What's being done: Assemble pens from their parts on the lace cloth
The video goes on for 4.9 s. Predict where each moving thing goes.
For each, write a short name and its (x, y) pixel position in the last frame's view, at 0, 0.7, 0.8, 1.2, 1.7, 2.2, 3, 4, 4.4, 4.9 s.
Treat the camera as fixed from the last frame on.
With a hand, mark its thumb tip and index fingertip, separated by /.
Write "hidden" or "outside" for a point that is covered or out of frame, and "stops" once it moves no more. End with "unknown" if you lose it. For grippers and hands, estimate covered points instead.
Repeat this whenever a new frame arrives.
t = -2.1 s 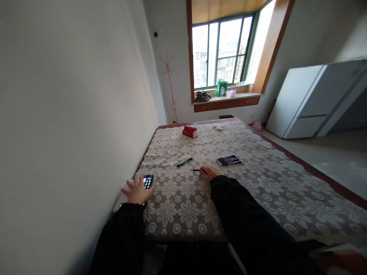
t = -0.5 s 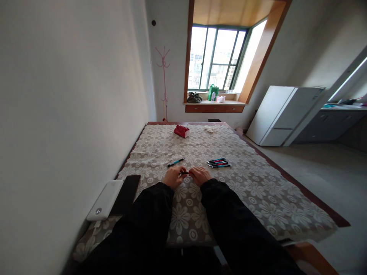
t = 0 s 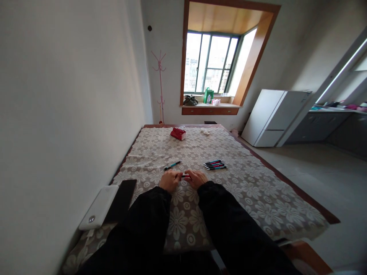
left hand: (182, 173)/(181, 181) (182, 173)/(180, 182) (182, 173)/(179, 183) (184, 179)/(184, 175) (178, 174)/(180, 172) stops
right hand: (186, 177)/(185, 175) (186, 176)/(186, 176) (185, 177)/(185, 177) (187, 177)/(186, 177) (192, 173)/(189, 174) (190, 176)/(189, 176) (191, 176)/(188, 177) (189, 175)/(187, 174) stops

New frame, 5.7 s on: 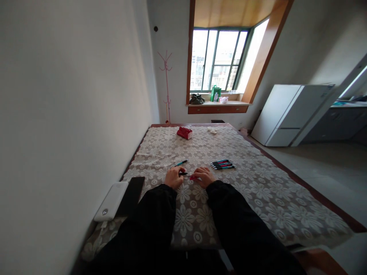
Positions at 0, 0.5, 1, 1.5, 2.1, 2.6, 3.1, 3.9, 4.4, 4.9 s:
left hand: (180, 177)/(185, 172) (183, 178)/(187, 173) (182, 177)/(187, 173) (179, 176)/(183, 172) (178, 175)/(181, 171) (183, 178)/(186, 175) (183, 177)/(186, 173) (189, 180)/(189, 177) stops
right hand: (193, 179)/(191, 178) (198, 177)/(197, 176) stops

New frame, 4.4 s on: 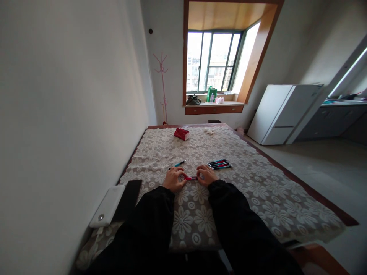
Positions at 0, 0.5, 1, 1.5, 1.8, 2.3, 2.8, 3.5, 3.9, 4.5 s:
left hand: (186, 181)/(187, 178) (186, 179)/(186, 177) (185, 180)/(186, 179) (181, 178)/(184, 174) (177, 177)/(182, 172) (176, 176)/(180, 171) (175, 176)/(179, 173) (174, 177)/(179, 171) (182, 178)/(185, 174) (176, 177)/(181, 172)

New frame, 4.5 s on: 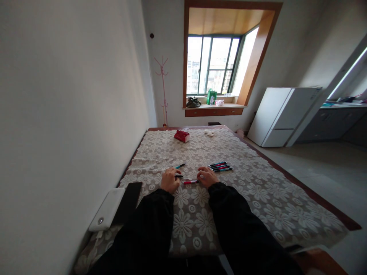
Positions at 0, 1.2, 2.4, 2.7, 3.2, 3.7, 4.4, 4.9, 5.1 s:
left hand: (177, 179)/(181, 174) (175, 179)/(178, 177) (177, 175)/(180, 171) (177, 175)/(181, 172) (178, 175)/(181, 172) (182, 179)/(186, 175) (183, 181)/(189, 177) (180, 177)/(185, 173) (179, 177)/(183, 174)
right hand: (199, 177)/(198, 178) (202, 176)/(200, 177) (201, 173)/(201, 173) (202, 173)/(201, 174) (201, 174)/(200, 175) (197, 176)/(196, 177) (196, 177)/(194, 178) (192, 181)/(188, 176) (193, 179)/(189, 178)

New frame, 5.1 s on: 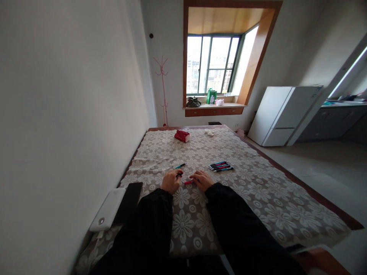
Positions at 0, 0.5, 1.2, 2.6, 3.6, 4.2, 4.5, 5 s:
black pen grip section: (179, 176) (179, 177) hidden (181, 178) (183, 180) (188, 180) stops
red pen barrel: (189, 183) (189, 183) (194, 178) stops
left hand: (179, 177)/(183, 174) (178, 177)/(182, 176) (177, 178)/(181, 176) (182, 179)/(188, 178) (182, 182)/(188, 179) (189, 182)/(191, 180) stops

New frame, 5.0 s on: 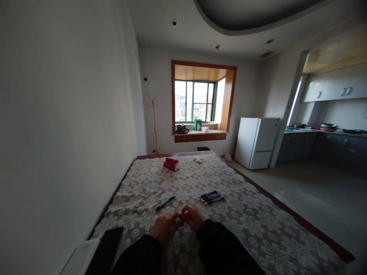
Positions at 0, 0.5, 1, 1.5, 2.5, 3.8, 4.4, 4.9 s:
left hand: (181, 221)/(182, 219) (177, 215)/(178, 216) (175, 213)/(177, 214) (176, 217)/(177, 217) (176, 218)/(178, 219) (170, 228)/(181, 215) (169, 221)/(178, 213) (176, 218)/(180, 216)

